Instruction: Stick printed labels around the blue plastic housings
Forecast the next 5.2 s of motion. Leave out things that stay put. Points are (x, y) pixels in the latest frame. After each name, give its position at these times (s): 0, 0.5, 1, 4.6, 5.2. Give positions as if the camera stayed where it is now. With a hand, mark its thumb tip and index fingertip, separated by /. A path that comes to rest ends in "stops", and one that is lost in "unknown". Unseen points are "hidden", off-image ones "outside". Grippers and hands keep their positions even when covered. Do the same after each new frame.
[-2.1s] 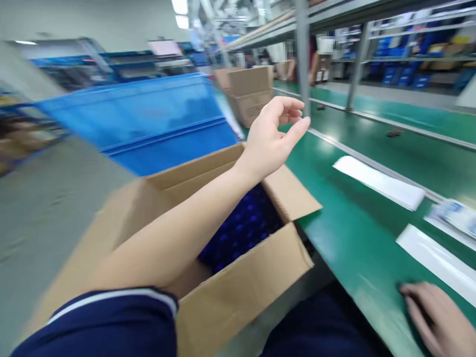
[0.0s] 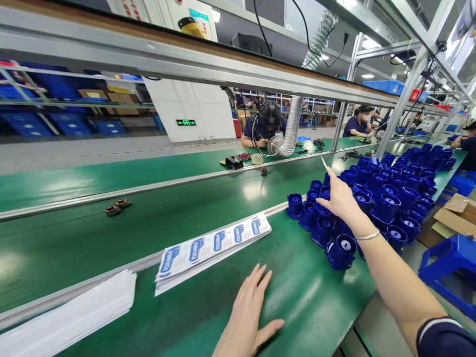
blue plastic housing: (325, 197) (254, 259) (184, 303) hidden (226, 299)
blue and white printed label: (325, 165) (231, 215) (223, 287) outside hidden
right hand: (319, 200)/(329, 170) (249, 274)/(239, 235) (221, 292)/(238, 275) outside unknown

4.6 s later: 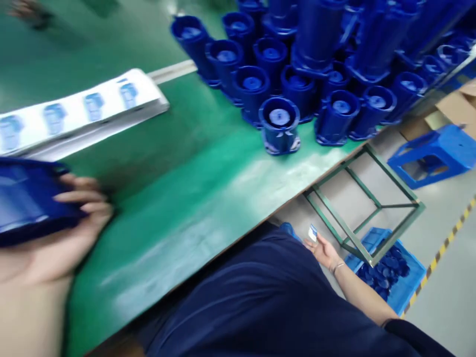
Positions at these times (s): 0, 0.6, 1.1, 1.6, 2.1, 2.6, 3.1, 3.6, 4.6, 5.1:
blue plastic housing: hidden (26, 203) (6, 203) outside outside outside outside outside (35, 214) (72, 212)
blue and white printed label: (312, 233) hidden hidden hidden outside outside outside (32, 206) (31, 210) (138, 195)

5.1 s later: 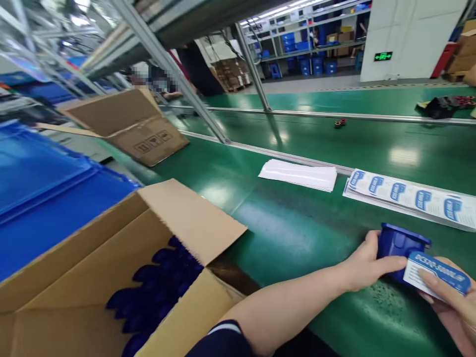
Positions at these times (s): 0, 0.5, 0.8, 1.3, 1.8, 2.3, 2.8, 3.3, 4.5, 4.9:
blue and white printed label: (435, 278) (433, 271) (432, 267) stops

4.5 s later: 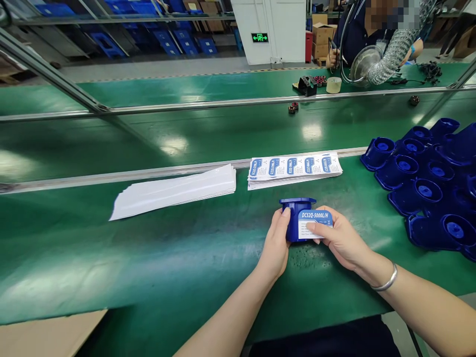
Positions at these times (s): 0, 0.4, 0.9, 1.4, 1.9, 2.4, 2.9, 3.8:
blue and white printed label: (315, 224) (317, 222) (324, 227) (325, 231) (325, 231) (321, 230) (312, 229) (308, 230)
left hand: (288, 209)/(295, 215) (305, 219)/(298, 209) (311, 229)/(299, 209) (312, 233)/(303, 212) (312, 235)/(303, 211) (309, 233)/(301, 210) (289, 214)/(296, 208) (284, 215)/(292, 208)
right hand: (307, 226)/(314, 222) (310, 222)/(314, 219) (317, 218)/(320, 223) (321, 221)/(324, 226) (320, 219)/(324, 226) (325, 213)/(325, 210) (315, 243)/(299, 222) (310, 249)/(299, 214)

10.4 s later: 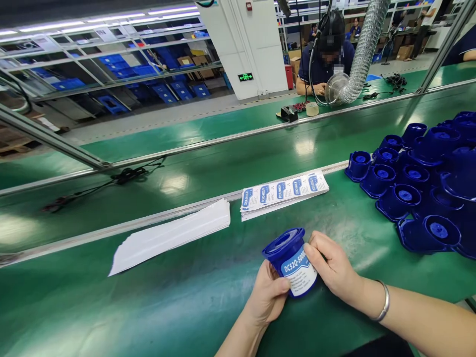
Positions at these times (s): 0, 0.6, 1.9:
blue plastic housing: (291, 263) (288, 253) (308, 266)
blue and white printed label: (300, 271) (291, 259) (305, 271)
left hand: (291, 282)/(294, 246) (279, 261)/(292, 243) (309, 274)/(317, 262)
right hand: (307, 248)/(317, 265) (312, 230)/(307, 232) (313, 237)/(312, 226)

